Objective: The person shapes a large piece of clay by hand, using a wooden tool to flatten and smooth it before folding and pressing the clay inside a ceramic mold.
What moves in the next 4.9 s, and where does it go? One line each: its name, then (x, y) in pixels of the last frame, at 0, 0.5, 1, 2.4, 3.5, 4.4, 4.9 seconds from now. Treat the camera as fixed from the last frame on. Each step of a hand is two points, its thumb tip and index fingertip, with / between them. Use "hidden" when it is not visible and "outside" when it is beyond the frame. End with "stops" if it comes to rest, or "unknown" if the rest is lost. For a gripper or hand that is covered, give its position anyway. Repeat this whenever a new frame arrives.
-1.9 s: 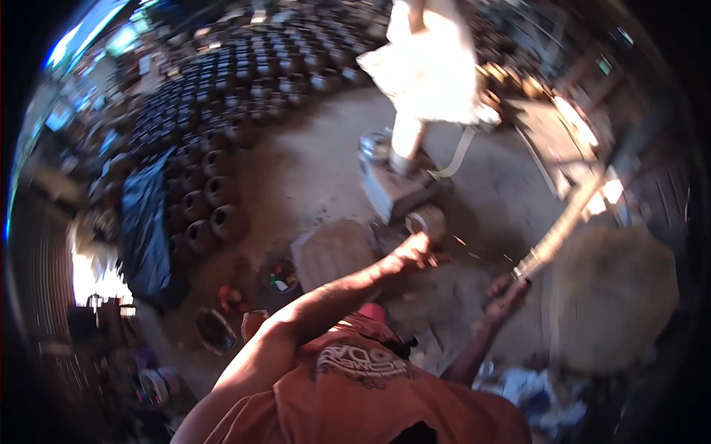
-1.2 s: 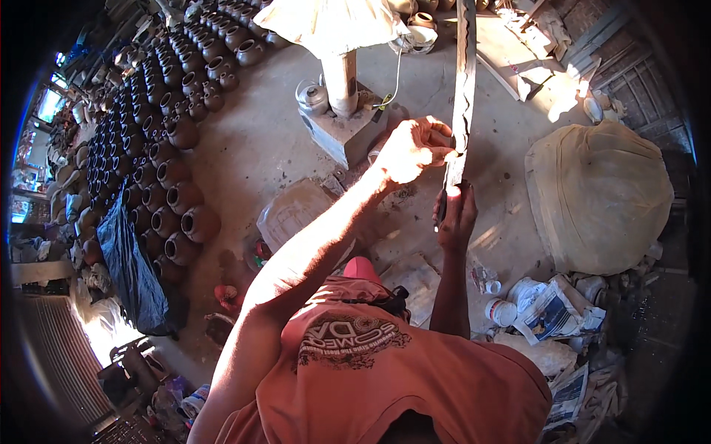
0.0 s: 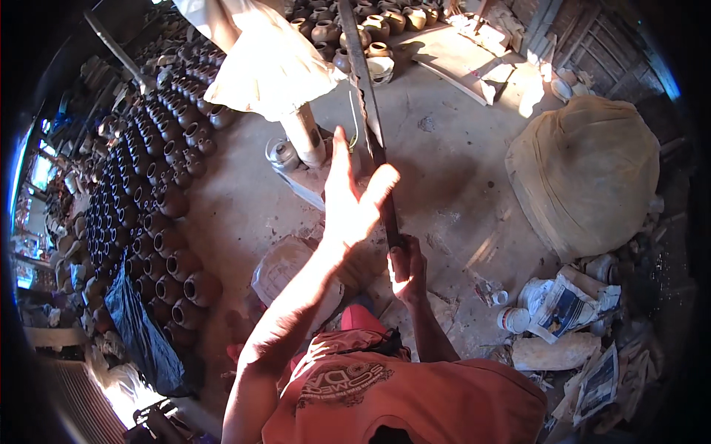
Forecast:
wooden bow-shaped clay cutter: (373, 131) (329, 144) (323, 186) (277, 287) (269, 276) (260, 274) (267, 272)
left hand: (395, 177)/(342, 134) (366, 164)/(278, 121) (230, 132)/(229, 145) (189, 278)/(165, 249) (245, 318)/(236, 305) (239, 310)/(236, 299) (244, 308)/(242, 297)
right hand: (395, 248)/(396, 240) (376, 259)/(375, 259) (393, 299)/(392, 288) (385, 307)/(382, 279) (316, 228)/(303, 223) (297, 230)/(289, 228) (307, 228)/(299, 225)

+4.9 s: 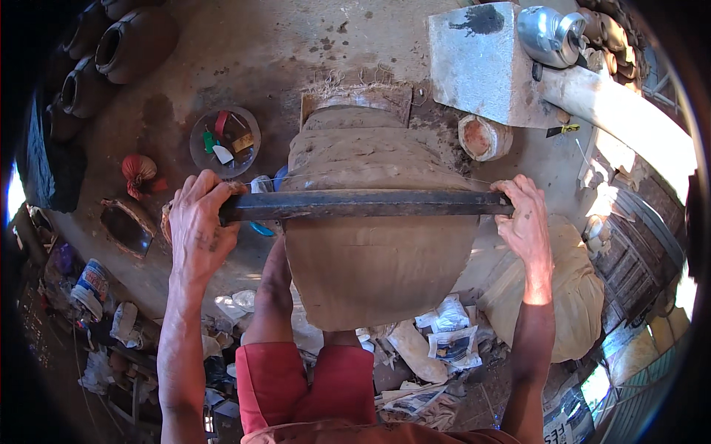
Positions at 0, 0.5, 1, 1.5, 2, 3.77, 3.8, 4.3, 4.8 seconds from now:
wooden bow-shaped clay cutter: (367, 203) (370, 206) (369, 214) (374, 270) (374, 325) (453, 216) (446, 213) (466, 261) (466, 261)
left hand: (230, 224)/(239, 190) (229, 226)/(235, 191) (238, 235)/(246, 205) (258, 275)/(266, 255) (279, 315)/(288, 306) (375, 344)/(380, 334) (372, 342)/(377, 332) (341, 332)/(349, 321) (356, 325)/(375, 303)
right hand: (504, 219)/(499, 189) (503, 217)/(502, 193) (500, 220)/(496, 198) (486, 266)/(484, 250) (456, 310)/(457, 297) (434, 216)/(433, 220) (432, 210)/(432, 215) (393, 305)/(388, 289) (395, 322)/(389, 317)

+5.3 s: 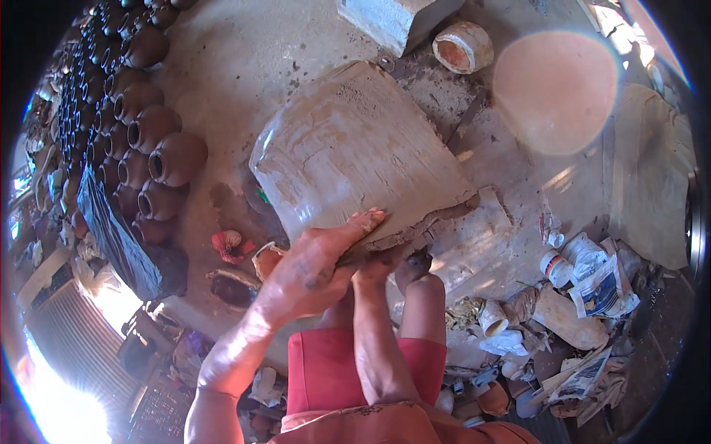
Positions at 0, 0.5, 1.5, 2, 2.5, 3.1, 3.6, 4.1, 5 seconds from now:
flat clay slab: (358, 161) (365, 186) (353, 333) (304, 292) (295, 265) (292, 270) (292, 264) (292, 267) (290, 270)
left hand: (358, 259)/(377, 211) (389, 259)/(402, 178) (350, 360)/(345, 324) (287, 310)/(295, 286) (263, 291)/(274, 277) (277, 286)/(265, 273) (274, 280)/(261, 268) (270, 282)/(259, 283) (274, 283)/(262, 281)
right hand: (399, 223)/(390, 203) (394, 334)/(401, 304) (371, 339)/(362, 318) (294, 304)/(290, 290) (313, 256)/(326, 242) (297, 270)/(298, 264) (300, 261)/(303, 255) (310, 262)/(311, 249) (305, 267)/(308, 258)

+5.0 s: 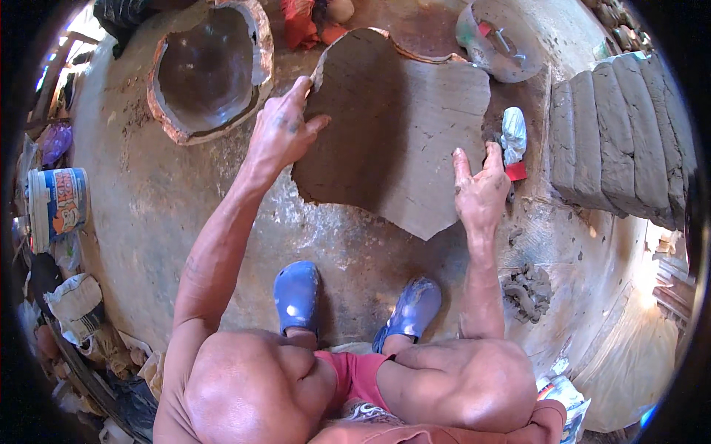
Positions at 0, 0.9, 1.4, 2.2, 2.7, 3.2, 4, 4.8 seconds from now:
flat clay slab: (389, 133) (387, 141) (392, 136) (371, 231) (383, 231) stops
orange ceramic mold: (413, 55) (413, 55) (413, 55) (375, 133) (383, 135) stops
left hand: (324, 117)/(308, 88) (323, 122)/(307, 89) (315, 117)/(290, 69) (287, 233)/(277, 196) (313, 175)/(302, 78) (270, 160)/(251, 95) (314, 199)/(303, 155) (297, 199)/(311, 162)
right hand: (460, 153)/(480, 147) (460, 154)/(485, 144) (477, 143)/(498, 136) (470, 244)/(459, 202) (562, 180)/(527, 149) (554, 344)/(590, 286) (449, 231)/(479, 199) (314, 212)/(353, 151)

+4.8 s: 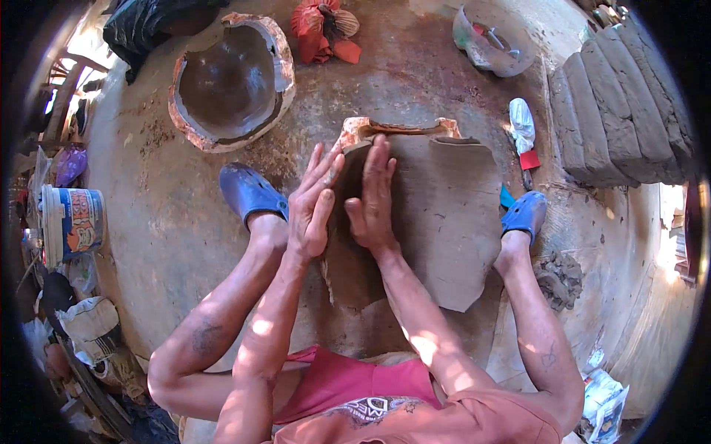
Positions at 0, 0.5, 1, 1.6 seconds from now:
orange ceramic mold: (398, 129) (398, 129) (348, 135) (407, 128)
left hand: (330, 190)/(341, 156) (304, 172)/(312, 147) (309, 165)/(315, 169) (320, 158)/(341, 159)
right hand: (348, 203)/(380, 144) (347, 175)/(390, 124) (358, 160)/(388, 106) (357, 166)/(383, 119)

